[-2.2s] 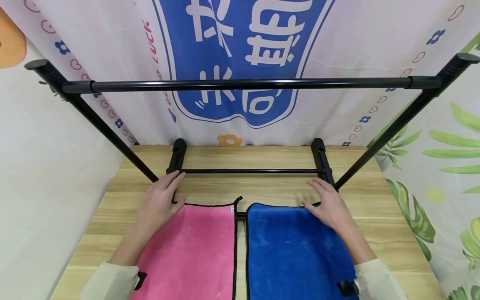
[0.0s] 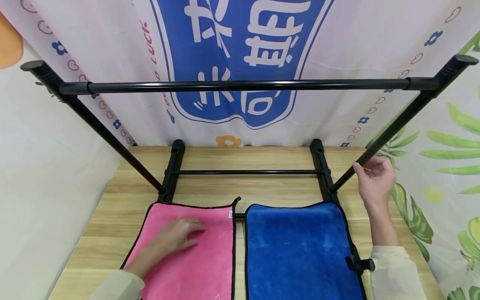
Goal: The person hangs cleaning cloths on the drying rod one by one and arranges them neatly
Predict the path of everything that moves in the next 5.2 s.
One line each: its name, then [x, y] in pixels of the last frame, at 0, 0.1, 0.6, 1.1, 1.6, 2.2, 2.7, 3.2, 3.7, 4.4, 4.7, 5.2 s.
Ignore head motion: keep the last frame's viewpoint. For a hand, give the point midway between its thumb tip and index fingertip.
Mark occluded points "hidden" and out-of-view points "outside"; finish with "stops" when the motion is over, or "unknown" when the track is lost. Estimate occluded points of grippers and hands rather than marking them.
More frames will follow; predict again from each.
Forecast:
pink cleaning cloth: [187, 254] [187, 254] [187, 254] [187, 254] [187, 254] [187, 253] [186, 254] [188, 254] [189, 251] [192, 243] [193, 241] [193, 236]
left hand: [196, 235] [196, 236] [192, 235] [191, 234] [192, 235] [193, 234] [192, 235] [193, 231] [191, 227] [191, 217] [191, 214] [191, 208]

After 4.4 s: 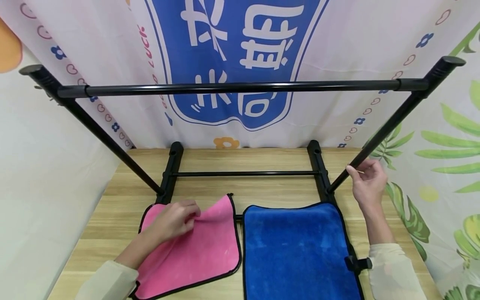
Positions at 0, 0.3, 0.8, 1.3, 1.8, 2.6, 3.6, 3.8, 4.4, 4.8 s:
pink cleaning cloth: [190, 244] [190, 243] [190, 237] [193, 229] [196, 218] [200, 212] [196, 183] [192, 178] [188, 165] [183, 155]
left hand: [188, 218] [188, 215] [188, 209] [187, 202] [186, 198] [186, 191] [171, 162] [166, 156] [157, 138] [148, 123]

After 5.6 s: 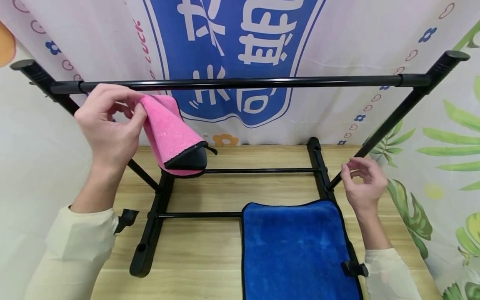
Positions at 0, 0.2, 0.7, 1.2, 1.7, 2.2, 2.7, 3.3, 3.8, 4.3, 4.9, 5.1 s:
pink cleaning cloth: [173, 137] [171, 134] [168, 132] [166, 133] [167, 132] [167, 133] [168, 133] [174, 139] [186, 149] [199, 159] [202, 160] [193, 156]
left hand: [133, 95] [129, 90] [126, 84] [126, 84] [126, 85] [125, 85] [125, 86] [136, 95] [160, 116] [173, 133] [173, 135] [168, 125]
right hand: [341, 163] [325, 161] [283, 158] [249, 157] [225, 152] [210, 146] [199, 137] [197, 131] [197, 123] [190, 115] stops

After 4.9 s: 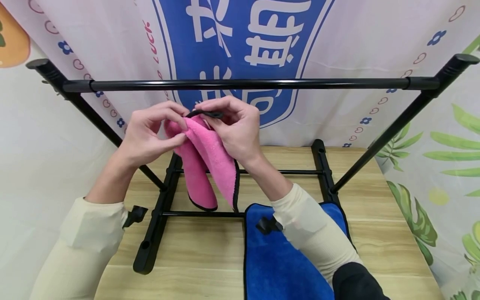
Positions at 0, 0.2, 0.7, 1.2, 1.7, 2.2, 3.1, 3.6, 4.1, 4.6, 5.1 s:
pink cleaning cloth: [207, 159] [199, 155] [202, 150] [195, 150] [197, 147] [195, 145] [188, 139] [184, 131] [181, 124] [181, 119] [180, 115]
left hand: [179, 134] [175, 124] [174, 123] [167, 121] [150, 119] [131, 117] [101, 97] [94, 84] [84, 73] [89, 61] [94, 59]
right hand: [196, 112] [197, 112] [201, 109] [208, 105] [221, 100] [229, 101] [238, 95] [243, 83] [246, 72] [252, 65] [250, 60]

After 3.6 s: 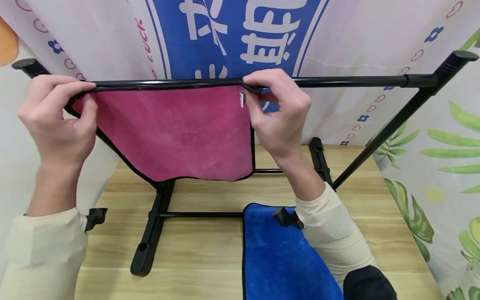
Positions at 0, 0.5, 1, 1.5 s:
pink cleaning cloth: [179, 132] [175, 125] [175, 119] [173, 116]
left hand: [83, 84] [73, 72] [78, 60] [82, 58]
right hand: [238, 82] [241, 71] [247, 64] [245, 58]

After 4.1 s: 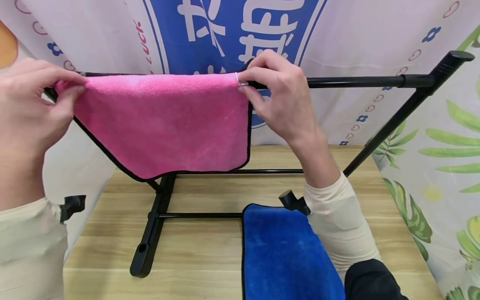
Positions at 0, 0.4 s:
left hand: [75, 79] [70, 67]

